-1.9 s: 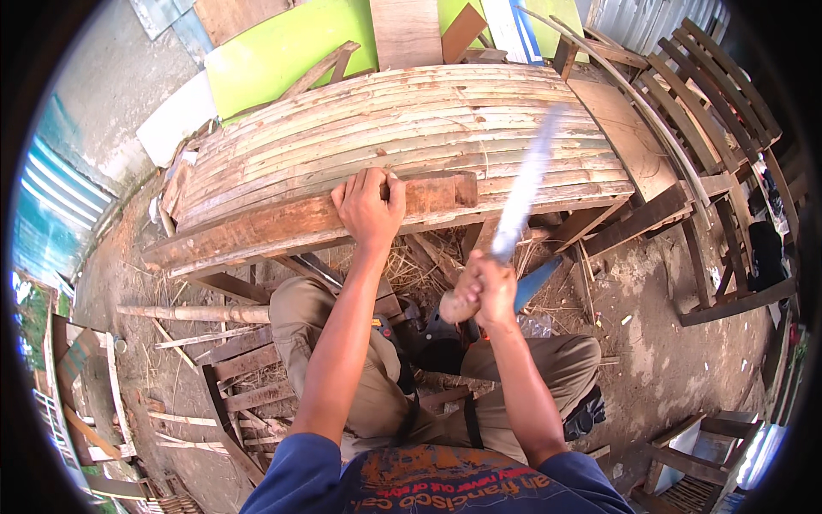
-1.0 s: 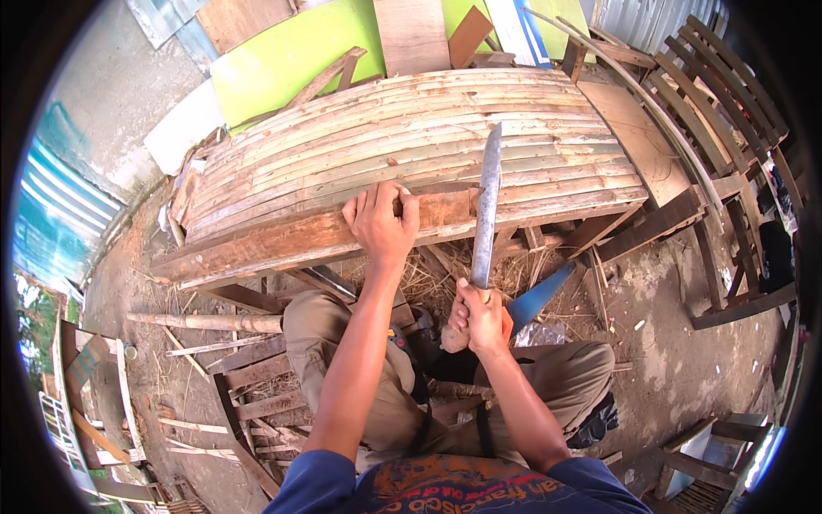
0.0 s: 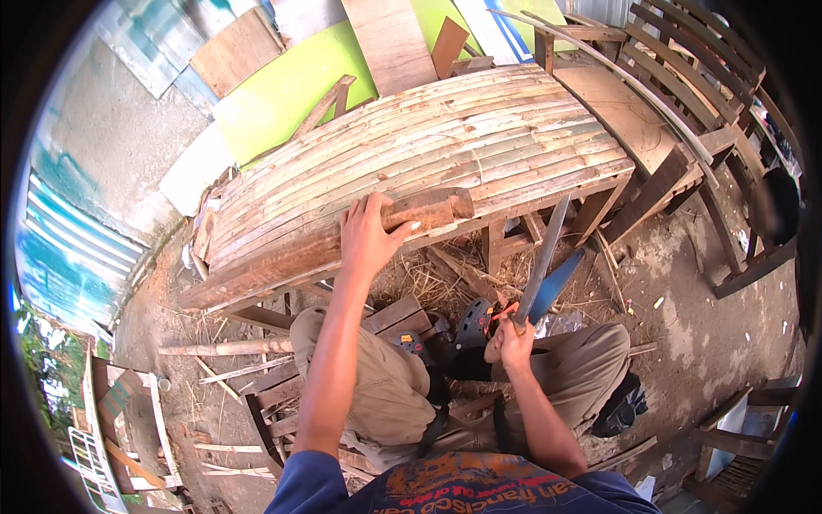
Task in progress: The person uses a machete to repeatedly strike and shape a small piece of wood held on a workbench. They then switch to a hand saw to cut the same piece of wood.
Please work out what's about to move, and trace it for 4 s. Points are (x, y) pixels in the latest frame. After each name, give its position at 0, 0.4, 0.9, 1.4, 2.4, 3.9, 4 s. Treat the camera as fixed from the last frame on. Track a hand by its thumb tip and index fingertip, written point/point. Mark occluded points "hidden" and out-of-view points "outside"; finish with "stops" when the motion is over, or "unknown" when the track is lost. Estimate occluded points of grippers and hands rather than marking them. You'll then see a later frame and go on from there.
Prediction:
machete with wooden handle: (538, 274) (536, 261) (510, 265) (419, 291) (268, 420) (244, 469) (242, 468)
long brown wooden beam: (321, 248) (321, 259) (282, 261) (171, 405) (216, 440) (221, 456) (221, 455)
left hand: (410, 224)/(389, 202) (411, 245)/(401, 212) (303, 257)/(268, 224) (133, 394)/(109, 391) (206, 480)/(191, 480) (236, 482)/(209, 482) (236, 483)/(209, 481)
right hand: (502, 310)/(501, 317) (505, 302)/(503, 312) (481, 303)/(484, 311) (410, 341)/(420, 348) (307, 455)/(325, 450) (285, 489)/(296, 484) (289, 488)/(300, 484)

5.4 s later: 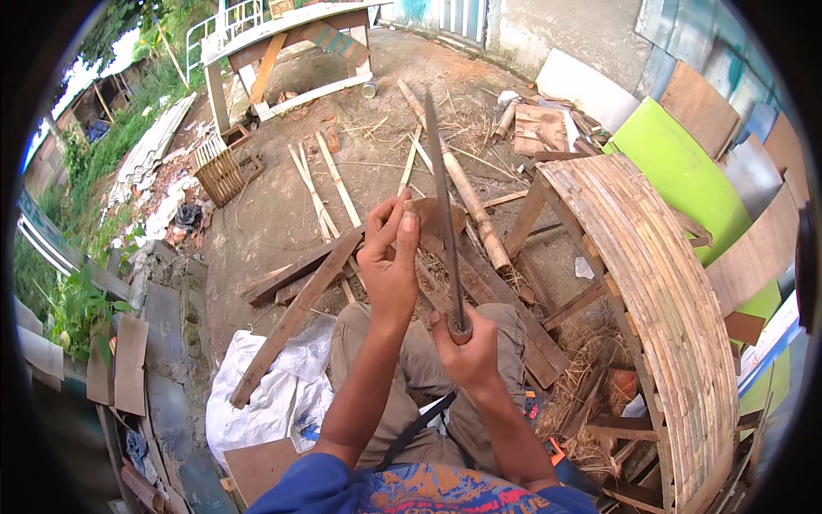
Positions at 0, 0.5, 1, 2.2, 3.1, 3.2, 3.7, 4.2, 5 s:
machete with wooden handle: (448, 234) (443, 230) (486, 228) (437, 223) (460, 231) (472, 230) (543, 225) (586, 226) (438, 241)
left hand: (414, 217)/(406, 194) (399, 219)/(397, 198) (396, 220)/(401, 203) (398, 218)/(418, 219) (421, 236)/(416, 209) (420, 235)/(413, 208) (414, 231)/(408, 205) (411, 231)/(406, 206) (398, 234)/(394, 210)
right hand: (435, 314)/(446, 326) (432, 308)/(440, 315) (444, 313)/(451, 325) (427, 302)/(433, 310) (439, 316)/(447, 326) (446, 320)/(453, 330) (461, 323)/(467, 332) (464, 330)/(469, 336) (431, 323)/(438, 330)

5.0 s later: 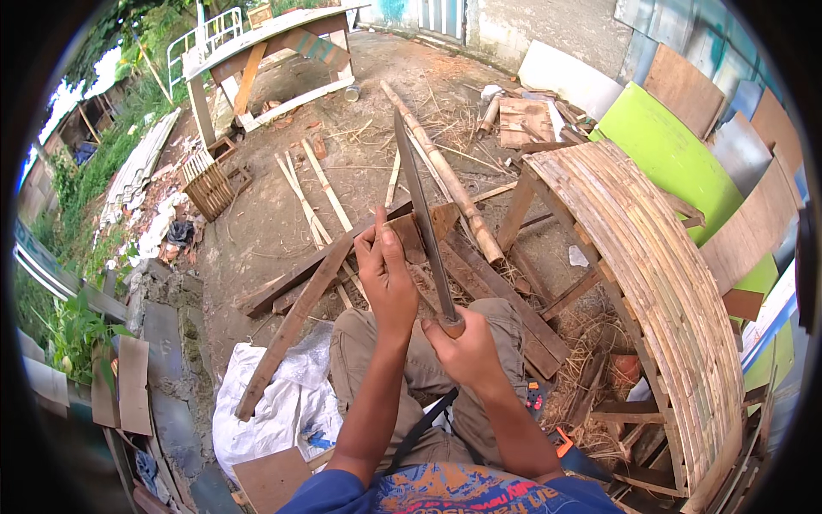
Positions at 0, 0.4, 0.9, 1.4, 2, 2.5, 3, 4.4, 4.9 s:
machete with wooden handle: (429, 242) (431, 241) (437, 235) (451, 226) (505, 307) (443, 240) (480, 227) (563, 210) (661, 238)
long brown wooden beam: (416, 234) (417, 236) (420, 224) (420, 227) (439, 222) (434, 227) (453, 218) (477, 198) (475, 193)
left hand: (388, 237)/(383, 214) (394, 235)/(388, 209) (388, 219)/(379, 196) (382, 222)/(376, 199) (404, 216)/(399, 193) (412, 220)/(402, 195) (433, 212)/(425, 186) (458, 189)/(454, 190) (457, 186)/(452, 186)
right hand: (427, 323)/(436, 330) (433, 318)/(439, 323) (439, 316)/(448, 324) (434, 325)/(441, 333) (454, 316)/(462, 320) (438, 323)/(445, 324) (443, 301)/(452, 309) (483, 283)/(489, 287) (496, 283)/(502, 296)

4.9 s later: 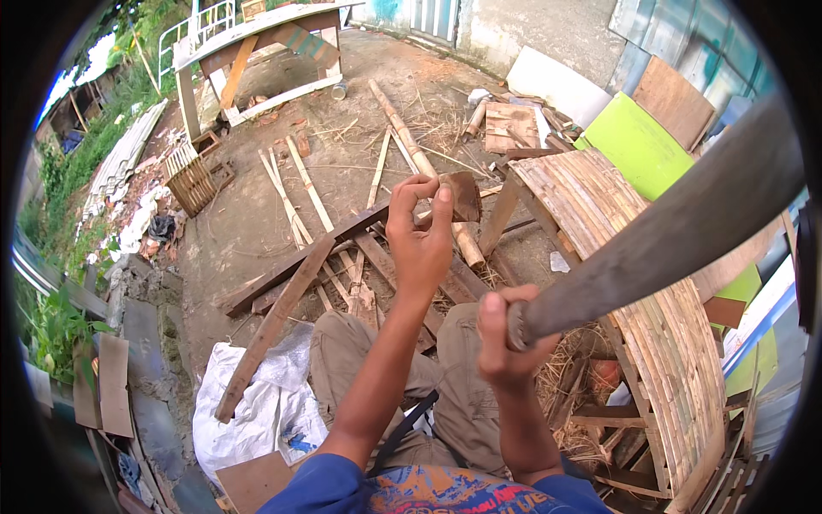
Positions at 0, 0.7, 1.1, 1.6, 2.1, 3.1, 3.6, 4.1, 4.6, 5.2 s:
machete with wooden handle: (649, 251) (483, 232) (464, 230) (443, 208) (473, 210) (672, 295) (683, 290) (653, 241) (478, 227) (364, 362)
long brown wooden beam: (462, 199) (446, 194) (412, 200) (432, 211) (457, 200) (462, 195) (460, 198) (469, 208) (461, 223) (389, 276)
left hand: (445, 191)/(439, 191) (425, 189)/(422, 187) (371, 192)/(377, 196) (416, 205)/(413, 201) (441, 196)/(434, 193) (446, 187)/(440, 183) (447, 190)/(442, 187) (456, 201)/(450, 197) (443, 225)/(446, 196) (366, 280)/(395, 267)
right hand: (481, 291)/(487, 304) (473, 291)/(479, 304) (443, 310)/(452, 323) (433, 282)/(440, 293) (452, 281)/(453, 286) (490, 292)/(488, 306) (520, 305)/(509, 311) (507, 301)/(503, 318) (456, 298)/(460, 302) (405, 401)/(417, 400)

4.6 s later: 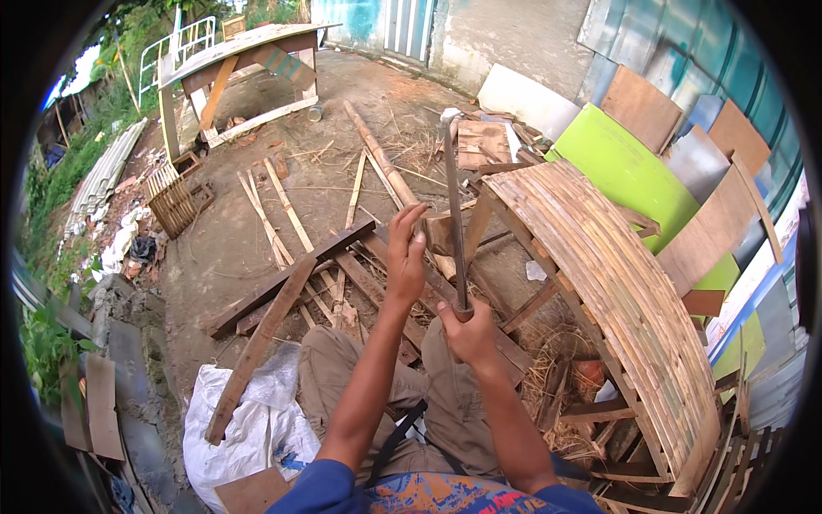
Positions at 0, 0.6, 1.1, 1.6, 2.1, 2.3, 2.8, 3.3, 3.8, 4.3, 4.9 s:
machete with wooden handle: (457, 238) (356, 372) (442, 341) (441, 343) (432, 347) (431, 346) (448, 314) (436, 127) (466, 117) (458, 138) (590, 190)
long brown wooden beam: (442, 234) (374, 290) (374, 298) (382, 296) (364, 248) (367, 215) (368, 179) (393, 189) (394, 178) (422, 190) (442, 211)
left hand: (424, 237)/(426, 210) (351, 295)/(378, 282) (358, 307)/(380, 302) (366, 290)/(376, 286) (362, 260)/(324, 233) (368, 206)/(340, 176) (351, 58)/(331, 54) (338, 83)/(362, 73) (334, 76)/(372, 71) (379, 79)/(432, 91) (433, 83)/(479, 144)
right hand: (440, 305)/(444, 310) (398, 407)/(409, 405) (426, 393)/(433, 404) (424, 392)/(430, 401) (420, 388)/(424, 400) (417, 388)/(423, 397) (421, 362)/(420, 367) (405, 250)/(415, 242) (441, 207)/(439, 218) (428, 236)/(423, 249) (498, 251)/(510, 235)

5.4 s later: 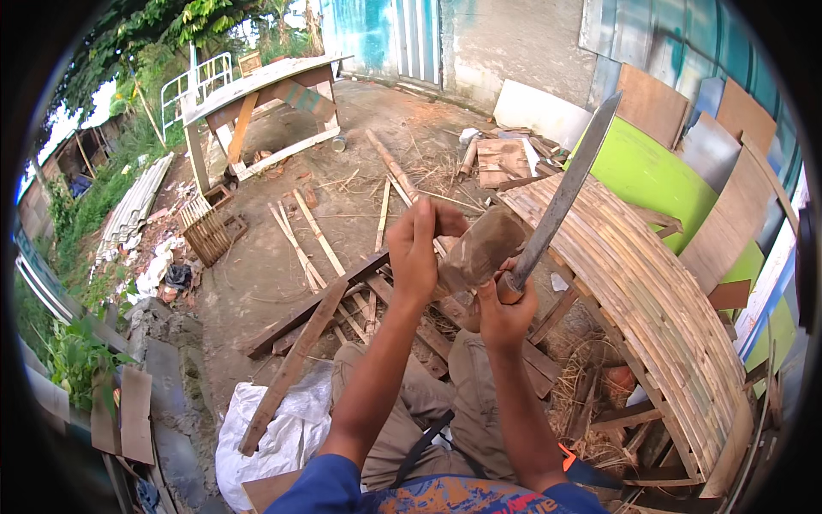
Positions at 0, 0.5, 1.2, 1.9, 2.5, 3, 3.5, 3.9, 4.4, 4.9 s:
machete with wooden handle: (555, 216) (545, 228) (647, 370) (656, 412) (656, 463) (647, 442) (682, 432) (697, 454) (697, 452) (682, 441)
long brown wooden beam: (470, 263) (479, 291) (545, 370) (649, 224) (626, 308) (623, 322) stops
left hand: (420, 205)/(457, 213) (500, 329)/(467, 264) (520, 383)/(538, 351) (646, 264)/(639, 236) (622, 338)/(638, 302) (612, 330)/(632, 305) (634, 311)/(624, 302) stops
right hand: (474, 275)/(495, 263) (501, 276)/(504, 270) (568, 401)/(589, 388) (621, 422)/(616, 412) (631, 480)/(615, 457) (630, 469)/(607, 449) (663, 437)/(641, 423) (677, 460)/(665, 437) (680, 461)/(664, 438) (663, 446)/(644, 428)

